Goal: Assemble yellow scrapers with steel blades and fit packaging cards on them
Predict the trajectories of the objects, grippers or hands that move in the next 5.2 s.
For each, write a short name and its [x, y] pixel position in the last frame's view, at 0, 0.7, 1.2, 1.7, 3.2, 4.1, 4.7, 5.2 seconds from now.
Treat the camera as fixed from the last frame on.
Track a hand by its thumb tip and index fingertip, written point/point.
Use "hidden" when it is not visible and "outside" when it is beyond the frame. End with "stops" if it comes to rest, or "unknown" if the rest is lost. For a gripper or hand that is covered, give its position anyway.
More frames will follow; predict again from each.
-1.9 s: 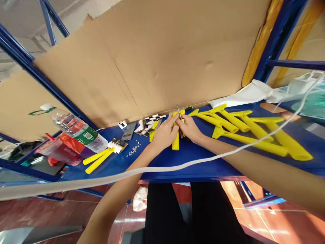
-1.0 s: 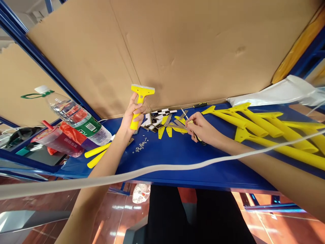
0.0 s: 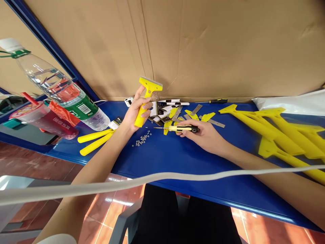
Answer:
yellow scraper with steel blade: [146, 100] [149, 102] [151, 103] [147, 103] [167, 125] [166, 125] [167, 125] [170, 128]
black and pale yellow screwdriver: [178, 128] [176, 129] [177, 129] [177, 125] [214, 102] [223, 104] [223, 104] [224, 100]
small steel screw: hidden hidden hidden hidden [181, 102] [187, 113] [186, 112] [185, 105]
left hand: [152, 99]/[145, 77] [155, 98]/[150, 80] [157, 104]/[154, 82] [154, 102]/[147, 82] [173, 121]/[178, 109] [173, 120]/[176, 108] [173, 121]/[173, 111] [176, 124]/[179, 113]
right hand: [180, 132]/[177, 127] [176, 135]/[171, 126] [176, 135]/[170, 125] [181, 130]/[177, 122] [221, 101]/[221, 96] [230, 94]/[233, 96] [229, 94]/[232, 96] [233, 91]/[236, 93]

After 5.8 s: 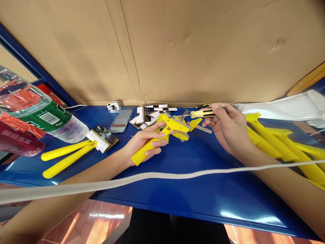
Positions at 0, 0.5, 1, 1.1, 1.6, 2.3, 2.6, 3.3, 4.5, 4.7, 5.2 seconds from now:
right hand: [210, 105]/[212, 109] [210, 106]/[211, 108] [211, 106]/[213, 108] [211, 106]/[213, 108] [212, 106]/[214, 108] [213, 104]/[215, 107] [212, 105]/[214, 107] [212, 104]/[214, 107] [214, 105]/[215, 106] [215, 105]/[216, 106] [216, 105]/[218, 105]

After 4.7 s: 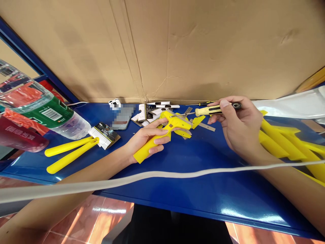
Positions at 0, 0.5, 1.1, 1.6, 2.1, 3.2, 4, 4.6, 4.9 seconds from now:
yellow scraper with steel blade: [158, 137] [159, 138] [163, 142] [163, 142] [162, 141] [163, 142] stops
black and pale yellow screwdriver: [210, 110] [212, 109] [218, 115] [214, 120] [215, 114] [217, 114] [222, 116] stops
left hand: [168, 132]/[170, 120] [172, 134]/[171, 122] [177, 141]/[172, 126] [177, 140]/[171, 126] [178, 140]/[171, 125] [177, 141]/[172, 126] [181, 146]/[173, 129] stops
right hand: [221, 101]/[221, 102] [222, 101]/[223, 102] [221, 110]/[227, 105] [206, 126]/[220, 113] [206, 127]/[225, 105] [203, 127]/[226, 102] [196, 133]/[241, 95] [206, 125]/[247, 85] [198, 131]/[247, 88]

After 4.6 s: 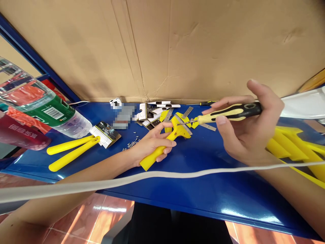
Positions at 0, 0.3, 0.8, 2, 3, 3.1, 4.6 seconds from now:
right hand: [207, 125]/[248, 84] [198, 130]/[248, 87] [203, 133]/[261, 82] [204, 129]/[246, 86] [194, 129]/[232, 97] [195, 129]/[234, 101] [200, 129]/[241, 97]

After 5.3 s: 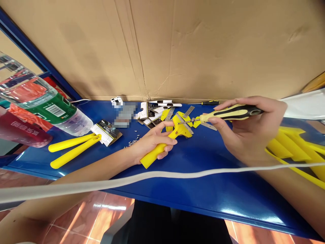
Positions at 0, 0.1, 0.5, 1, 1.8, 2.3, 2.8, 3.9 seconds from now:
black and pale yellow screwdriver: [224, 114] [223, 112] [220, 115] [217, 114] [218, 112] [221, 112] stops
right hand: [197, 130]/[242, 98] [199, 128]/[238, 96] [197, 134]/[239, 101] [203, 128]/[233, 100] [207, 122]/[229, 97] [203, 120]/[231, 103] [201, 119]/[235, 112] [201, 123]/[230, 105]

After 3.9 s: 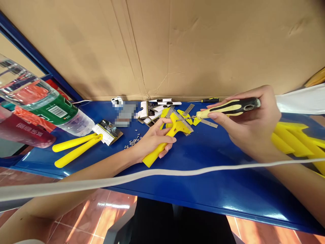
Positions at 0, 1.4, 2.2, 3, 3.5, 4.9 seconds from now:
yellow scraper with steel blade: [165, 139] [165, 138] [134, 103] [131, 103] [132, 103] [154, 126]
black and pale yellow screwdriver: [221, 110] [220, 109] [176, 139] [153, 129] [154, 129] [247, 94]
left hand: [182, 140]/[172, 125] [182, 139]/[172, 123] [142, 102]/[130, 87] [140, 102]/[129, 88] [141, 102]/[130, 86] [164, 121]/[162, 109]
right hand: [200, 121]/[228, 102] [206, 116]/[226, 102] [174, 146]/[180, 138] [152, 133]/[156, 127] [152, 134]/[155, 127] [237, 101]/[275, 92]

